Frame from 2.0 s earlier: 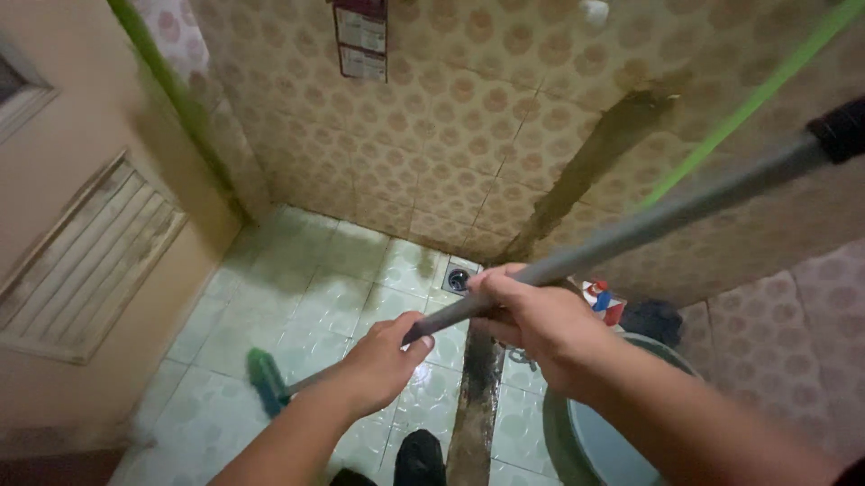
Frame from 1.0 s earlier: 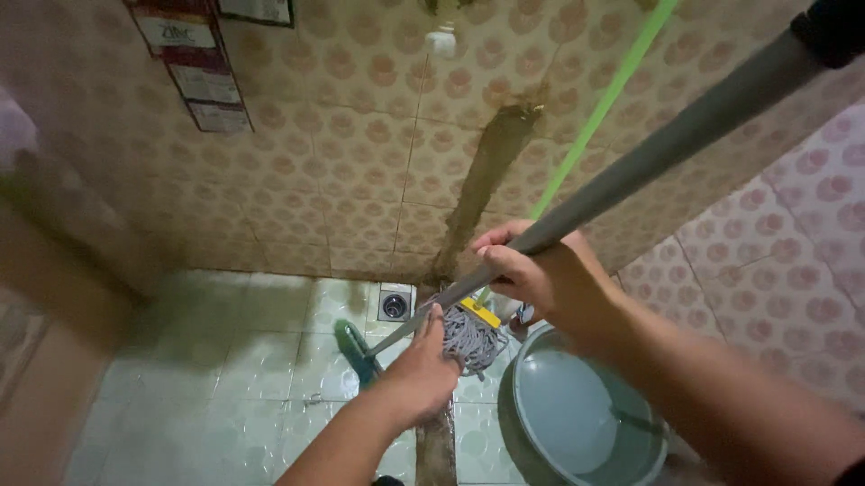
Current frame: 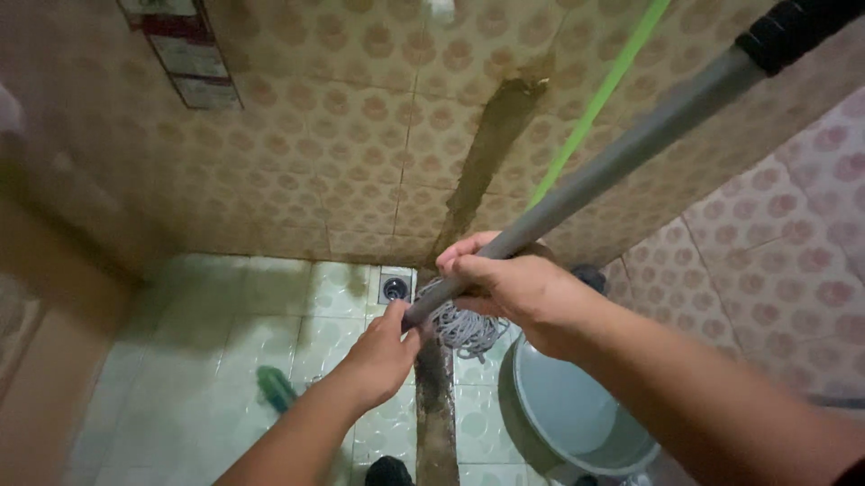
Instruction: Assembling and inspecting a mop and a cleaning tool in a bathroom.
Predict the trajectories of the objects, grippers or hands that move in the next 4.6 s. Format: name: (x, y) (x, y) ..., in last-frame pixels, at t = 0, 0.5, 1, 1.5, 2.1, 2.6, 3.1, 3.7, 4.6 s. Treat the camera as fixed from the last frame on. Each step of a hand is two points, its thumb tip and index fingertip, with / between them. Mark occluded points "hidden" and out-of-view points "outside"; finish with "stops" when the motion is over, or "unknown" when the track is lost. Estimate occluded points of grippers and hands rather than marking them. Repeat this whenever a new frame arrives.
green floor brush with long grey handle: (432, 300) (473, 244) (443, 244) (395, 307) (481, 265) (442, 281) (352, 325) (409, 302) (176, 365)
left hand: (418, 332)/(409, 319) (483, 257)/(463, 258) (429, 281)/(421, 274) (388, 334)/(375, 339) (463, 294)/(455, 277) (426, 311)/(405, 295) (338, 354)/(326, 350) (387, 335)/(382, 321) (177, 392)/(172, 388)
right hand: (457, 268)/(449, 265) (487, 213)/(475, 211) (477, 197)/(465, 197) (422, 271)/(416, 276) (513, 226)/(503, 233) (495, 233)/(479, 247) (380, 300)/(375, 296) (436, 265)/(432, 270) (174, 337)/(178, 333)

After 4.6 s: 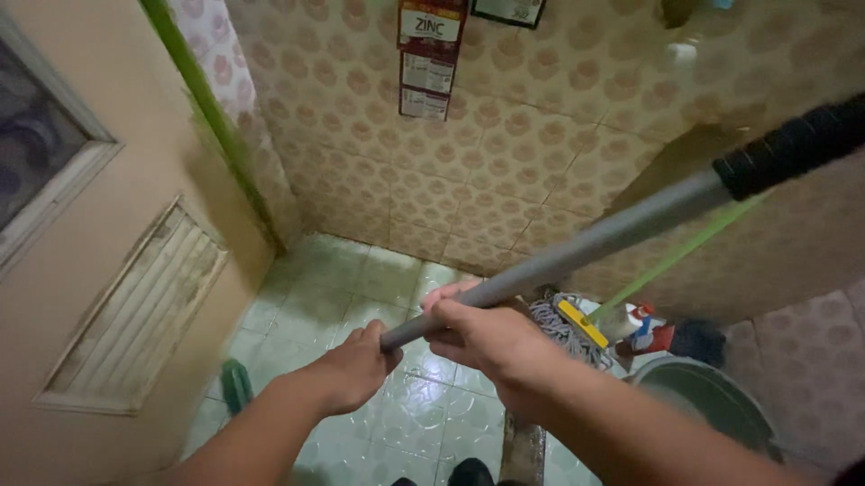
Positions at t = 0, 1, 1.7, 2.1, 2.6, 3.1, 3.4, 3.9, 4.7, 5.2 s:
green floor brush with long grey handle: (409, 329) (615, 261) (549, 244) (583, 232) (648, 213) (566, 236) (527, 241) (604, 229) (458, 220) (434, 230)
left hand: (396, 352)/(381, 347) (598, 290)/(574, 282) (535, 273)/(512, 273) (569, 258)/(551, 258) (616, 250)/(601, 240) (547, 263)/(524, 264) (518, 263)/(495, 270) (572, 265)/(557, 243) (442, 250)/(434, 256) (428, 253)/(416, 257)
right hand: (437, 307)/(433, 304) (678, 224)/(660, 231) (597, 207)/(583, 214) (620, 191)/(608, 200) (700, 173)/(683, 184) (616, 205)/(601, 210) (564, 211)/(552, 219) (649, 185)/(638, 192) (491, 186)/(482, 193) (456, 197)/(453, 202)

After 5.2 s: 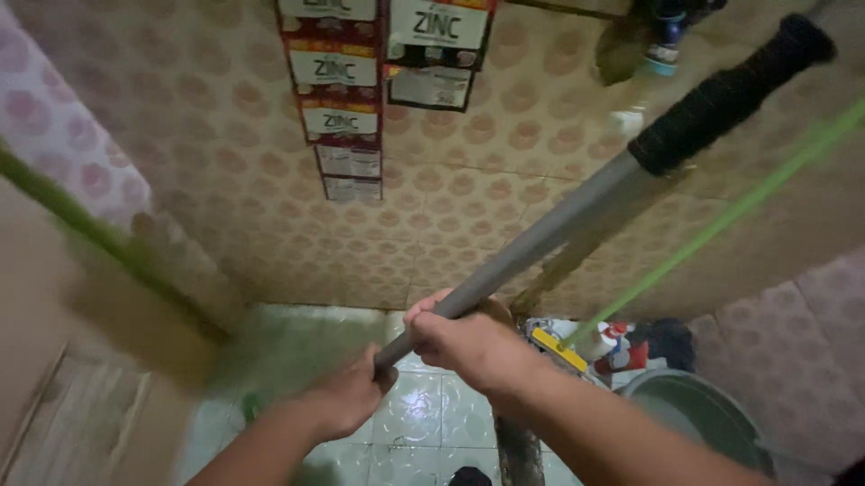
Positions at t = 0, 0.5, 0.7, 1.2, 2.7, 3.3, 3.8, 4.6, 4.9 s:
green floor brush with long grey handle: (396, 350) (518, 329) (542, 321) (417, 346) (475, 325) (497, 309) (599, 318) (583, 306) (616, 298)
left hand: (394, 371)/(381, 371) (505, 357)/(487, 345) (502, 354)/(496, 335) (403, 371)/(388, 365) (451, 354)/(441, 334) (485, 336)/(473, 325) (564, 350)/(552, 330) (571, 333)/(555, 317) (603, 318)/(588, 303)
right hand: (414, 322)/(411, 321) (557, 291)/(548, 296) (587, 291)/(576, 301) (452, 322)/(444, 325) (523, 298)/(509, 301) (524, 276)/(524, 280) (647, 289)/(630, 295) (615, 282)/(609, 275) (655, 286)/(644, 279)

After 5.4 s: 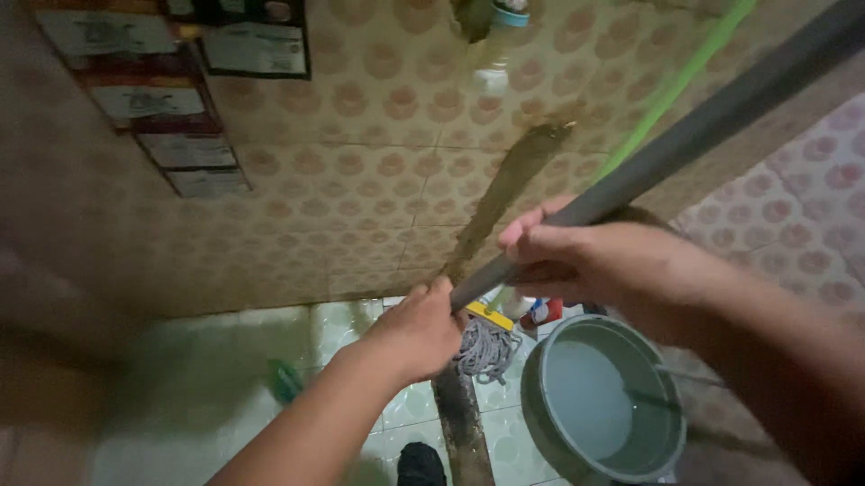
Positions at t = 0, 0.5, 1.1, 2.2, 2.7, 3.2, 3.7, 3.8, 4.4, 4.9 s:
green floor brush with long grey handle: (480, 282) (454, 299) (525, 299) (549, 306) (579, 333) (584, 301) (600, 313) (593, 332) (575, 301) (601, 304)
left hand: (460, 315)/(443, 300) (446, 325)/(437, 311) (517, 327)/(510, 311) (551, 350)/(555, 322) (599, 388)/(599, 343) (571, 346)/(568, 315) (602, 359)/(588, 345) (597, 384)/(588, 371) (559, 327)/(554, 314) (602, 354)/(586, 334)
right hand: (521, 230)/(510, 245) (472, 268)/(468, 267) (554, 264)/(548, 267) (550, 324)/(579, 286) (586, 367)/(615, 326) (596, 324)/(622, 310) (618, 339)/(646, 303) (602, 360)/(630, 329) (589, 312)/(607, 279) (606, 319)/(621, 296)

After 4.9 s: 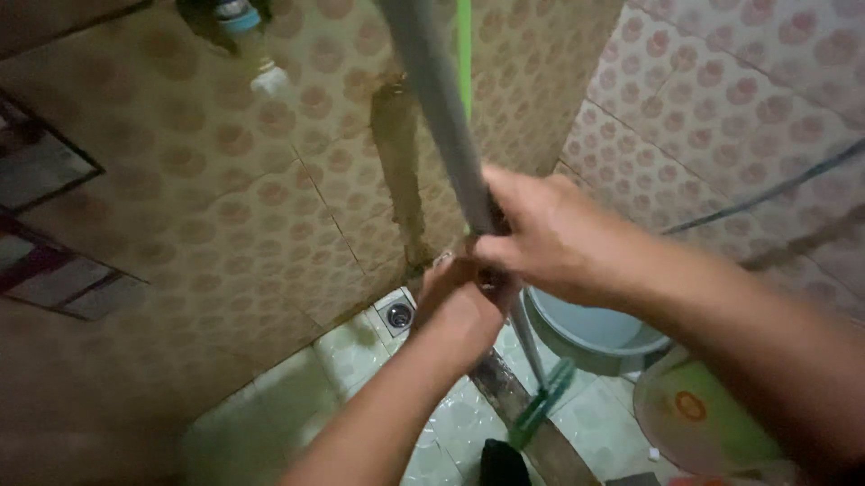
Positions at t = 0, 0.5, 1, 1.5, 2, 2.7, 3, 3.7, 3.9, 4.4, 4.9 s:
green floor brush with long grey handle: (482, 227) (434, 271) (402, 240) (383, 272) (409, 280) (394, 252) (356, 246) (267, 255) (240, 254) (133, 285) outside
left hand: (512, 271)/(497, 258) (465, 312)/(455, 299) (426, 281)/(424, 276) (412, 330)/(426, 313) (399, 317)/(412, 299) (405, 305)/(395, 284) (372, 304)/(377, 287) (291, 288)/(295, 255) (260, 321)/(263, 286) (170, 333)/(175, 318) (0, 448)/outside
right hand: (475, 242)/(486, 214) (423, 298)/(430, 273) (376, 259)/(392, 229) (351, 306)/(377, 280) (382, 298)/(403, 277) (363, 275)/(384, 255) (335, 287)/(346, 261) (277, 268)/(266, 216) (236, 276)/(225, 251) (116, 322)/(129, 305) outside

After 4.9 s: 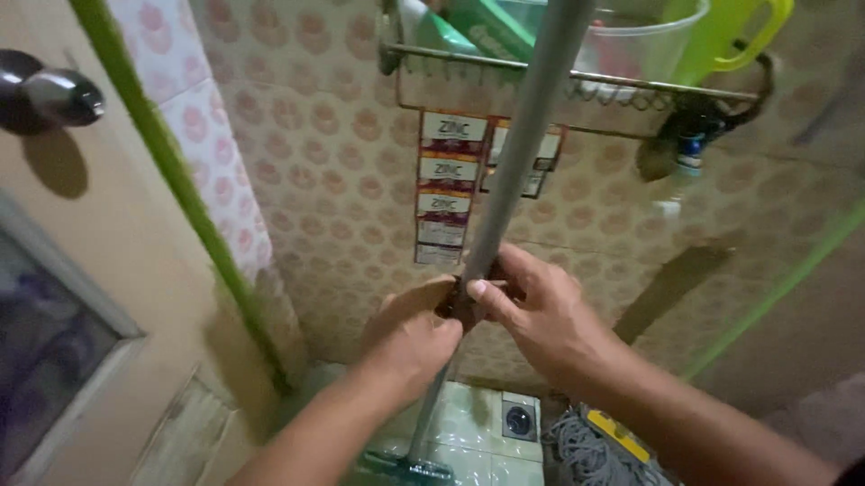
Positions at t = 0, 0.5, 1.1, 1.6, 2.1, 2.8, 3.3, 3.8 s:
green floor brush with long grey handle: (474, 270) (391, 243) (342, 228) (332, 205) (337, 199) (299, 201) (283, 208) (280, 211)
left hand: (457, 315)/(458, 293) (387, 281)/(382, 275) (346, 253)/(339, 240) (344, 232)/(329, 228) (344, 226)/(336, 231) (304, 225)/(304, 216) (290, 220)/(294, 216) (295, 217)/(279, 230)
right hand: (472, 289)/(464, 269) (388, 254)/(387, 232) (351, 245)/(353, 205) (331, 215)/(340, 209) (336, 204)/(344, 194) (314, 203)/(301, 185) (316, 192)/(310, 173) (310, 197)/(301, 177)

